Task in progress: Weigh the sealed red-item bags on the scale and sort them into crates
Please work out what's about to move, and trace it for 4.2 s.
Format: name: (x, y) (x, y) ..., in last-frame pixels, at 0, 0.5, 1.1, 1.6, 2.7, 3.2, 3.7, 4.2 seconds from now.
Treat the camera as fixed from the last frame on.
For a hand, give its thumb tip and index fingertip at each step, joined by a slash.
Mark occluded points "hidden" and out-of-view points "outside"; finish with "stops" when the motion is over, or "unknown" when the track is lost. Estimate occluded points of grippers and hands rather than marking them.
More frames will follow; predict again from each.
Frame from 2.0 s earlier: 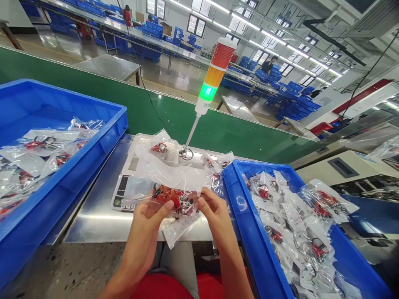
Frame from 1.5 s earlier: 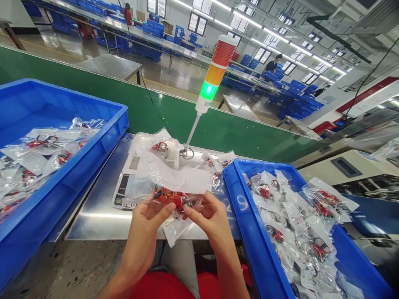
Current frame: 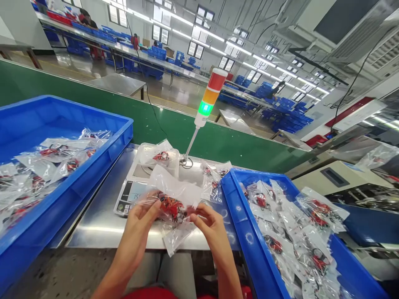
sealed bag with red item: (160, 156) (160, 156) (160, 156) (118, 102) (81, 206) (95, 190) (156, 151) (152, 153)
sealed bag with red item: (171, 202) (182, 228) (225, 205) (169, 143) (162, 154) (150, 141) hidden hidden
left hand: (162, 198)/(160, 191) (175, 209)/(179, 216) (185, 140)/(181, 142) (104, 77)/(116, 92) (53, 194)/(59, 195) (72, 177)/(71, 178) (147, 134)/(146, 135) (152, 166)/(150, 158)
right hand: (191, 212)/(188, 207) (190, 216)/(187, 222) (234, 207)/(230, 202) (177, 139)/(170, 141) (167, 142)/(167, 140) (151, 131)/(150, 131) (207, 124)/(203, 121) (207, 189)/(208, 179)

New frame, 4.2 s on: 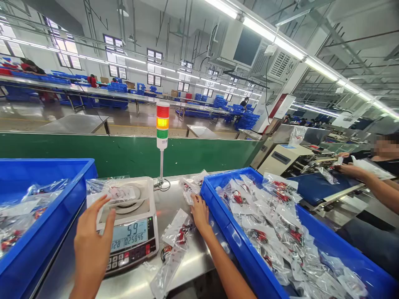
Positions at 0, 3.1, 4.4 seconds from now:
sealed bag with red item: hidden (194, 235) (164, 250)
left hand: (114, 207)/(112, 198) (198, 233)/(188, 221) (143, 250)/(152, 260)
right hand: (189, 206)/(188, 196) (288, 272)/(276, 250) (174, 237)/(175, 234)

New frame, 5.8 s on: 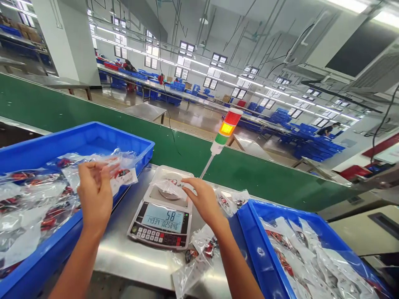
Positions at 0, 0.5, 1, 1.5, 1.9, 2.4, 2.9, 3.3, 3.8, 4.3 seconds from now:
sealed bag with red item: (120, 174) (119, 206) (122, 211) (124, 215) stops
sealed bag with red item: (170, 188) (172, 188) (172, 188) (172, 188) (176, 187) (94, 158) hidden hidden hidden hidden
sealed bag with red item: (204, 241) (204, 241) (204, 241) (208, 238) (227, 212) (172, 183) (172, 183) (170, 183) (140, 161) hidden
sealed bag with dark and red item: (190, 270) (190, 270) (190, 270) (190, 270) (190, 270) (190, 270) (192, 283) (229, 263) (182, 183) (175, 186)
left hand: (109, 166)/(104, 167) (100, 203)/(100, 195) unknown
right hand: (183, 187)/(178, 182) (221, 219)/(217, 217) (206, 224)/(203, 219) (205, 246)/(205, 227) (222, 218)/(223, 204) (198, 200)/(185, 192) (202, 297)/(185, 271) (232, 265)/(225, 251) (198, 190)/(193, 176) (222, 203)/(223, 196)

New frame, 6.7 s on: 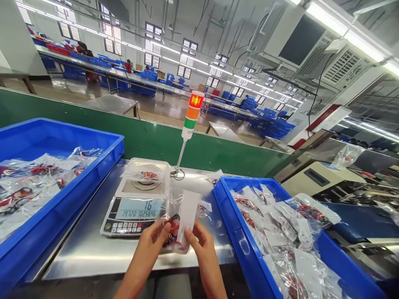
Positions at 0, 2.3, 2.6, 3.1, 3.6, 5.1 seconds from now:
sealed bag with red item: (145, 175) (145, 175) (145, 175) (145, 175) (145, 175) (112, 174)
sealed bag with red item: hidden (222, 211) (216, 217) (216, 217) hidden hidden
bunch of sealed red-item bags: hidden (294, 211) (299, 192) (233, 179) (192, 216) (188, 222)
left hand: (170, 222)/(175, 223) (198, 232)/(185, 210) (204, 221)/(194, 204) (216, 216)/(207, 198) (181, 250)/(183, 238) (88, 157)/(94, 162)
right hand: (186, 226)/(181, 219) (293, 220)/(292, 207) (301, 207)/(296, 194) (239, 194)/(235, 179) (187, 236)/(182, 209) (154, 162)/(151, 159)

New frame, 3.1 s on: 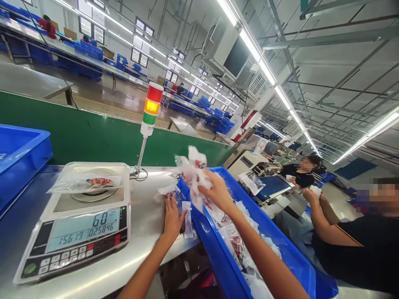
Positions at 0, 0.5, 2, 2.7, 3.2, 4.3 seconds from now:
sealed bag with red item: (90, 183) (90, 183) (29, 191) hidden hidden hidden
bunch of sealed red-item bags: (195, 173) (159, 216) (155, 224) stops
sealed bag with red item: hidden hidden (87, 174) (93, 179) (93, 179) hidden
sealed bag with red item: hidden hidden hidden hidden (169, 196) (103, 170)
left hand: (181, 209)/(173, 195) (149, 255)/(149, 242) outside outside (57, 188)/(65, 182) outside
right hand: (200, 185)/(195, 173) (154, 239)/(146, 212) (105, 166)/(101, 162) (158, 201)/(157, 193) (164, 189)/(166, 183) (135, 163)/(143, 159)

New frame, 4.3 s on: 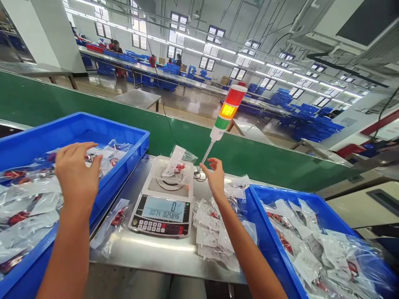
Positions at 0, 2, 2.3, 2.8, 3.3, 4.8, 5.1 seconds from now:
sealed bag with red item: hidden (182, 164) (173, 164) (173, 164) (172, 165) (170, 160) (172, 172)
right hand: (202, 164)/(209, 161) (193, 150)/(190, 150) (201, 160)/(198, 158) (203, 214)/(203, 197) (206, 211)/(203, 199) (239, 201)/(242, 190) (243, 207)/(237, 197)

